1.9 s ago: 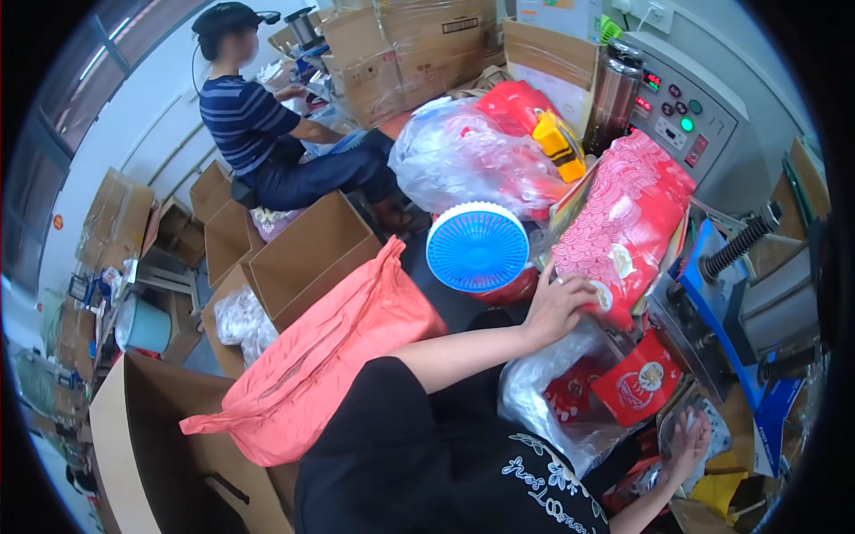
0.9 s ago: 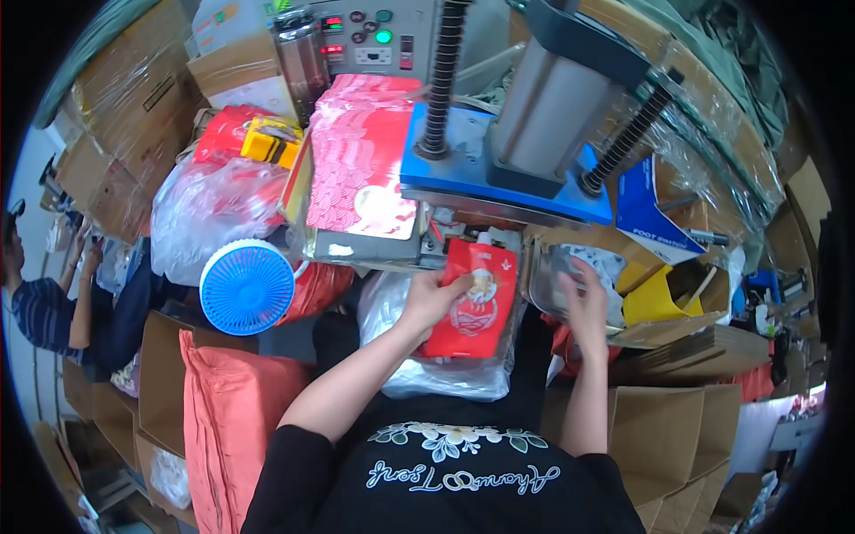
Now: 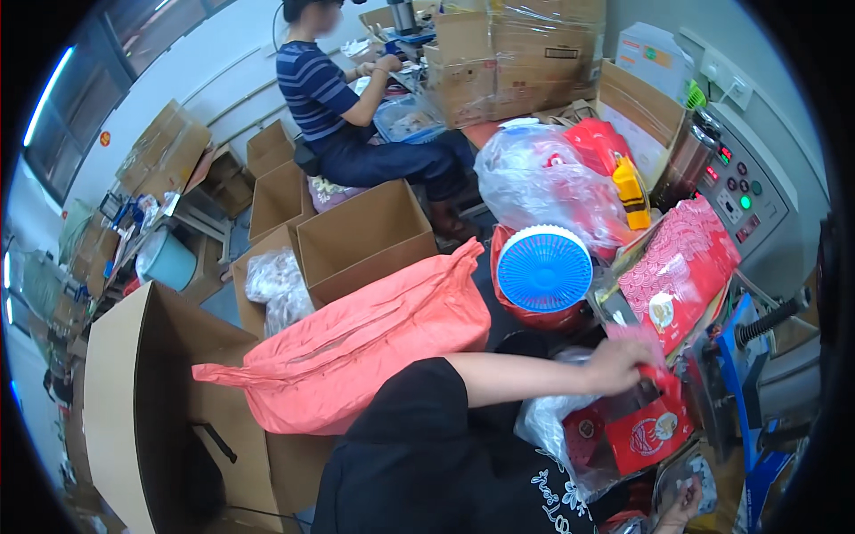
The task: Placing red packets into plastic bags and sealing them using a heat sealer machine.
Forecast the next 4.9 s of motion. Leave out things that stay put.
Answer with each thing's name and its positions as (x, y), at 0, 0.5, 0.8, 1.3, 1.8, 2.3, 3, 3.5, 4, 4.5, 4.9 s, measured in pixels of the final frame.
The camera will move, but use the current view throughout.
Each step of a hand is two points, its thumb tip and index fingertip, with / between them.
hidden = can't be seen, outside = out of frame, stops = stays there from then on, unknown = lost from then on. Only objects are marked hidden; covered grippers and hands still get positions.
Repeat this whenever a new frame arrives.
red printed pouch: (647, 358) (626, 454) (623, 454) (627, 449) (651, 430) (652, 427) hidden hidden hidden hidden hidden
red printed pouch: (668, 286) (668, 286) (668, 286) (668, 286) (668, 286) (656, 298) (635, 441) (657, 438) (679, 431) (679, 431) hidden
red printed pouch: hidden hidden hidden hidden hidden hidden (674, 287) (674, 287) (674, 287) (655, 393) (643, 442)
white plastic spout: (687, 491) (667, 444) (648, 454) (649, 441) hidden hidden hidden hidden hidden hidden hidden
white plastic spout: hidden hidden hidden hidden hidden (692, 487) (648, 456) (680, 403) hidden hidden hidden
white plastic spout: hidden hidden hidden hidden hidden hidden hidden hidden (680, 475) (678, 458) (663, 428)
left hand: (640, 374)/(645, 368) (625, 445)/(627, 437) (612, 447)/(612, 442) (620, 439)/(614, 439) (665, 408)/(659, 410) (625, 348)/(634, 335) (602, 436)/(605, 431) (646, 417)/(637, 421) (650, 356)/(653, 331) (621, 396)/(622, 392) (617, 425)/(609, 426)
right hand: (682, 485)/(694, 481) (673, 447)/(674, 436) (646, 461)/(654, 449) (648, 445)/(655, 436) (687, 467)/(698, 460) (690, 479)/(692, 475) (652, 457)/(657, 450) (684, 475)/(697, 473) (676, 479)/(686, 473) (675, 463)/(685, 459) (657, 447)/(673, 436)

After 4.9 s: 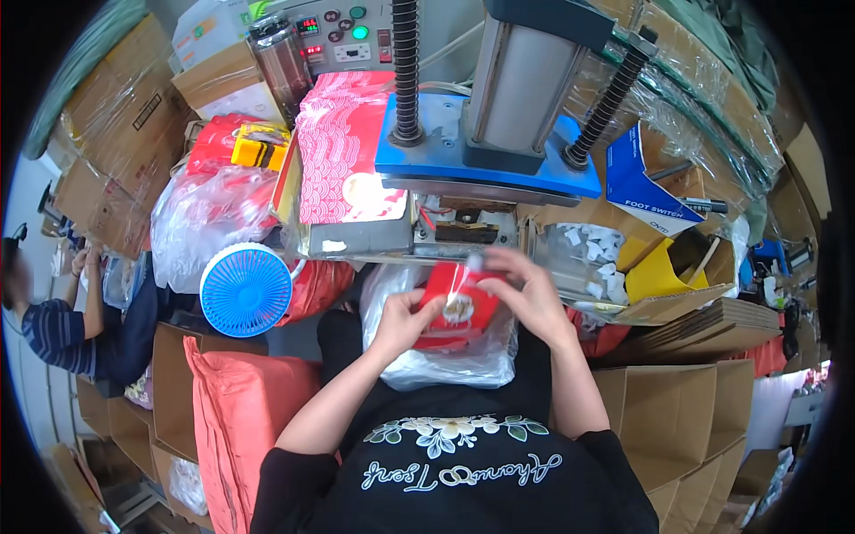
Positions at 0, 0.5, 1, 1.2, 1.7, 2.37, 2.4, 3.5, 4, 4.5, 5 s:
red printed pouch: (457, 302) (463, 278) (465, 273) (465, 273) hidden hidden hidden hidden hidden hidden hidden
red printed pouch: (350, 167) (350, 167) (351, 238) (413, 267) (464, 287) (469, 273) (469, 273) hidden hidden hidden hidden
red printed pouch: hidden hidden hidden (349, 168) (349, 168) (357, 211) (358, 217) (466, 304) (467, 274) (468, 270) hidden
red printed pouch: hidden hidden hidden hidden hidden hidden hidden (350, 171) (350, 171) (353, 221) (456, 314)
white plastic spout: hidden hidden (555, 251) (507, 266) (471, 225) hidden hidden hidden hidden hidden hidden
white plastic spout: hidden hidden hidden hidden hidden (570, 247) (572, 248) (492, 274) hidden hidden hidden
white plastic spout: hidden hidden hidden hidden hidden hidden hidden hidden hidden (583, 258) (474, 288)
left hand: (442, 302)/(440, 307) (453, 247)/(455, 253) (357, 260)/(355, 256) (414, 291)/(414, 286) (454, 273)/(455, 280) (371, 253)/(362, 229) (367, 256)/(359, 237) (452, 293)/(454, 294) (450, 244)/(456, 248) (361, 263)/(360, 247) (441, 314)/(441, 312)
right hand: (488, 280)/(494, 253) (575, 279)/(582, 270) (547, 258)/(550, 245) (511, 274)/(512, 259) (524, 254)/(531, 233) (562, 247)/(565, 240) (564, 249)/(567, 242) (491, 278)/(491, 259) (558, 266)/(562, 256) (573, 253)/(572, 247) (468, 290)/(472, 276)

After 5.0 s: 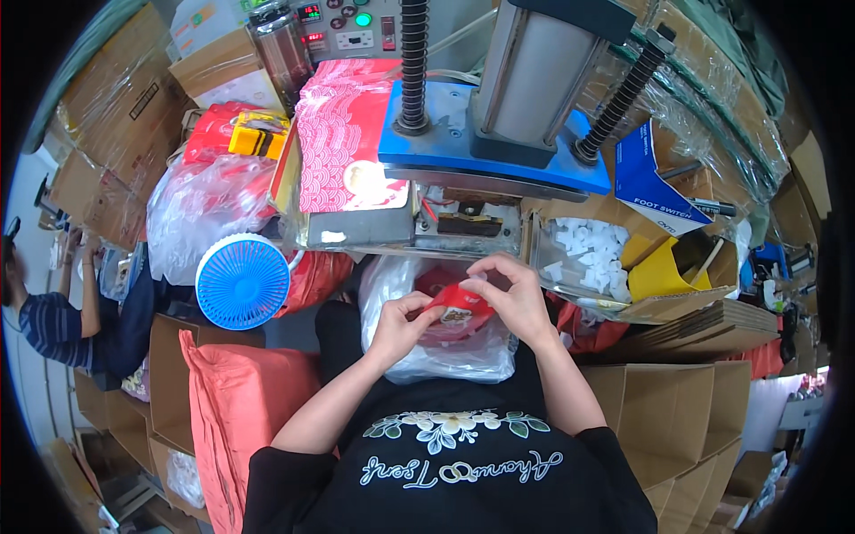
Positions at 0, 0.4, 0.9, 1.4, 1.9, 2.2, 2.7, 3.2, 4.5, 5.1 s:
red printed pouch: (457, 308) (473, 270) (473, 259) hidden hidden hidden hidden hidden hidden hidden
red printed pouch: (350, 156) (350, 156) (359, 202) (452, 304) (469, 268) (467, 262) (467, 262) hidden hidden hidden
red printed pouch: hidden hidden hidden (349, 157) (349, 157) (349, 157) (401, 251) (456, 289) (469, 264) hidden
red printed pouch: hidden hidden hidden hidden hidden hidden (352, 155) (352, 155) (337, 188) (462, 319)
white plastic spout: (477, 282) (475, 207) hidden hidden hidden hidden hidden hidden hidden hidden
white plastic spout: hidden hidden (558, 263) (479, 291) (473, 208) hidden hidden hidden hidden hidden
white plastic spout: hidden hidden hidden hidden hidden (560, 269) (515, 266) (495, 278) hidden hidden
white plastic spout: hidden hidden hidden hidden hidden hidden hidden hidden (580, 236) (499, 279)
left hand: (441, 308)/(441, 305) (458, 246)/(463, 254) (370, 251)/(362, 221) (436, 314)/(437, 307) (454, 242)/(462, 248) (413, 220)/(395, 198) (410, 284)/(414, 274) (440, 301)/(442, 295) (382, 242)/(378, 227) (459, 303)/(458, 299)
right hand: (471, 284)/(475, 270) (554, 262)/(559, 252) (554, 267)/(553, 255) (482, 295)/(480, 277) (593, 272)/(604, 263) (560, 270)/(564, 261) (525, 270)/(524, 258) (502, 284)/(497, 271) (574, 238)/(576, 230) (492, 281)/(494, 268)

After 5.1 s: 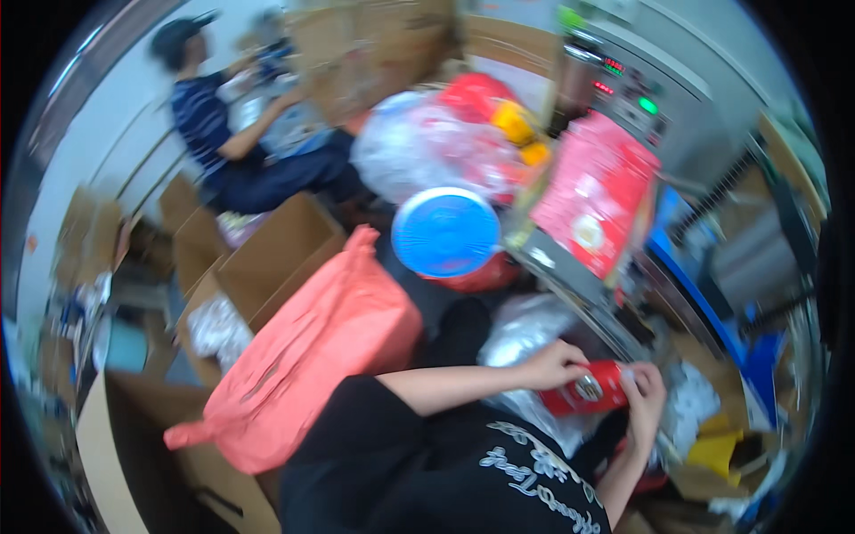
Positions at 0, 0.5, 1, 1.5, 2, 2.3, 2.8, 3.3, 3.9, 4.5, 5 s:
red printed pouch: (585, 388) (612, 358) (620, 351) hidden hidden hidden hidden hidden hidden hidden hidden
red printed pouch: (588, 211) (588, 211) (586, 228) (591, 348) (592, 381) (592, 389) (582, 371) (615, 354) (616, 354) hidden hidden
red printed pouch: hidden hidden hidden (590, 208) (590, 208) (590, 208) (590, 208) (590, 208) (578, 244) (594, 386) (590, 363)
white plastic spout: (628, 378) (644, 314) hidden hidden hidden hidden hidden hidden hidden hidden hidden
white plastic spout: hidden hidden (671, 400) (677, 385) (635, 386) (628, 373) (624, 366) hidden hidden hidden hidden
white plastic spout: hidden hidden hidden hidden hidden hidden hidden hidden (675, 393) (636, 372) (631, 329)
left hand: (585, 376)/(584, 372) (615, 334)/(613, 341) (576, 293)/(586, 256) (591, 352)/(595, 348) (585, 376)/(584, 369) (589, 379)/(587, 372) (578, 367)/(569, 368) (623, 331)/(621, 333) (557, 296)/(570, 271) (588, 377)/(587, 370) (596, 352)/(590, 354)
right hand: (623, 375)/(630, 367) (679, 409)/(691, 403) (671, 401)/(680, 390) (678, 393)/(682, 380) (634, 392)/(643, 370) (627, 378)/(634, 362) (622, 383)/(637, 361) (672, 395)/(679, 385) (672, 392)/(679, 383) (634, 372)/(641, 366) (656, 397)/(676, 383)

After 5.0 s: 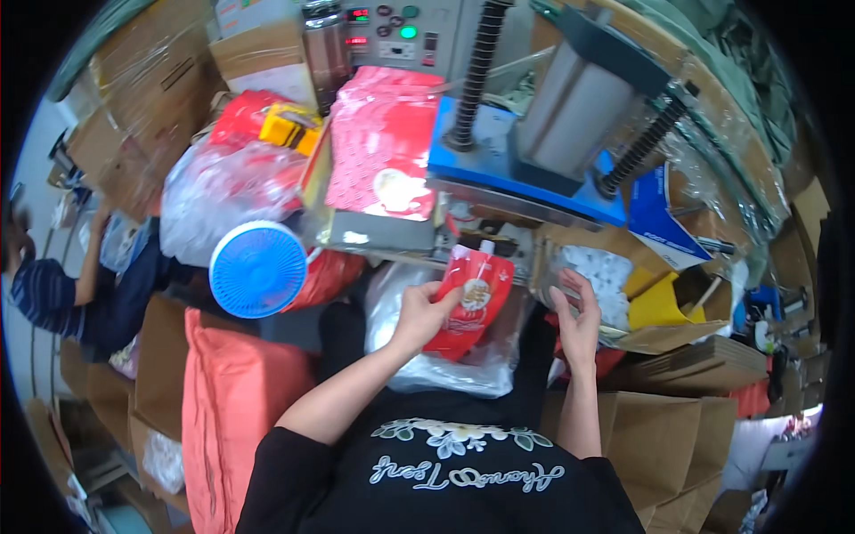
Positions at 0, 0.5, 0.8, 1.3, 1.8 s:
red printed pouch: (466, 302) (484, 282) (484, 282) (484, 282) hidden
red printed pouch: (382, 163) (382, 163) (382, 163) (383, 211) (471, 314)
white plastic spout: hidden hidden (576, 280) (593, 285) (508, 303)
left hand: (462, 290)/(460, 293) (448, 229)/(450, 234) (380, 163)/(370, 141) (405, 262)/(396, 226) (448, 323)/(447, 318)
right hand: (554, 294)/(567, 270) (572, 291)/(583, 274) (571, 285)/(580, 270) (589, 286)/(592, 275) (514, 310)/(512, 299)

